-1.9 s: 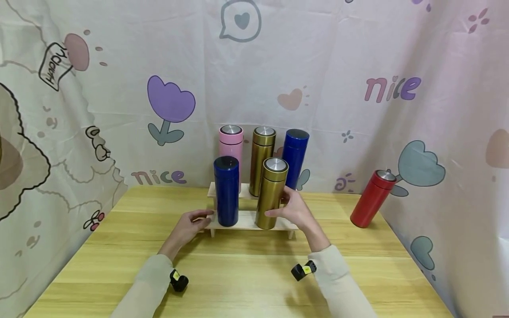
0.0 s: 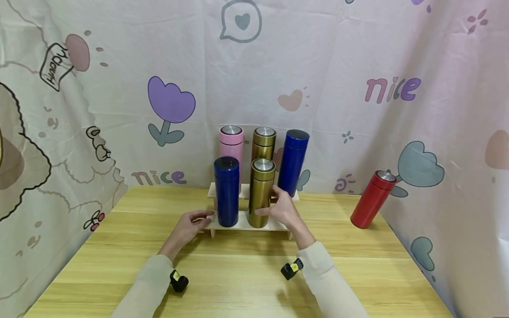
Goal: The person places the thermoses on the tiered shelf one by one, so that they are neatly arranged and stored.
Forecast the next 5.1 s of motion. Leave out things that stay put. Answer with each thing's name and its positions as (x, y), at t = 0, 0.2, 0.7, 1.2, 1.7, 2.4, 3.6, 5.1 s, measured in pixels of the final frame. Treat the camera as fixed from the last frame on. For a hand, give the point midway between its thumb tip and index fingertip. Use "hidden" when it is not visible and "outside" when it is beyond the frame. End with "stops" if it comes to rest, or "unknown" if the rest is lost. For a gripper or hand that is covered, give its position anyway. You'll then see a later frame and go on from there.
right hand: (254, 201) (255, 201) (256, 200) (255, 200) (255, 200) (255, 200) (290, 201) (357, 218)

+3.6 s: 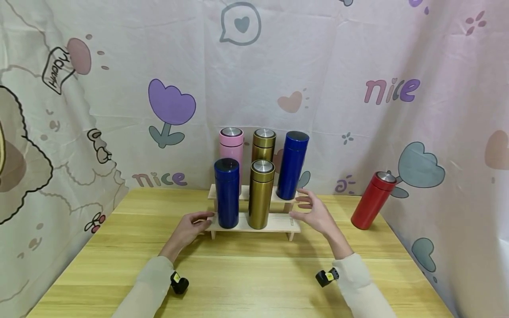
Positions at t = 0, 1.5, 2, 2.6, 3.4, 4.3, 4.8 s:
red thermos: (373, 201) (373, 201) (373, 201) (373, 201) (370, 201) (355, 199) (346, 198)
right hand: (290, 202) (358, 219) (373, 220) (369, 214) (367, 211) (350, 210) (342, 209)

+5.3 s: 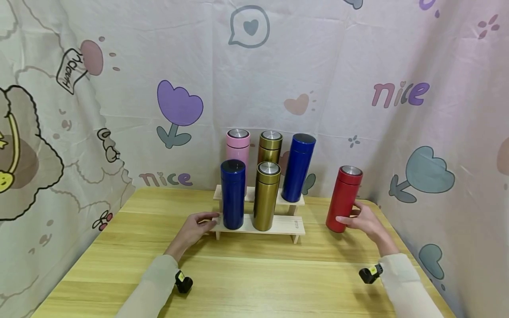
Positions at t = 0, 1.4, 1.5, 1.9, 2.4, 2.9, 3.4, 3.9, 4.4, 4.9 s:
red thermos: (344, 200) (332, 195) (332, 195) (325, 194) (318, 194) (314, 196) (310, 198) (307, 198) (304, 197) (300, 198)
right hand: (340, 211) (326, 208) (324, 208) (318, 207) (311, 207) (306, 209) (303, 210) (300, 211) (296, 210) (293, 211)

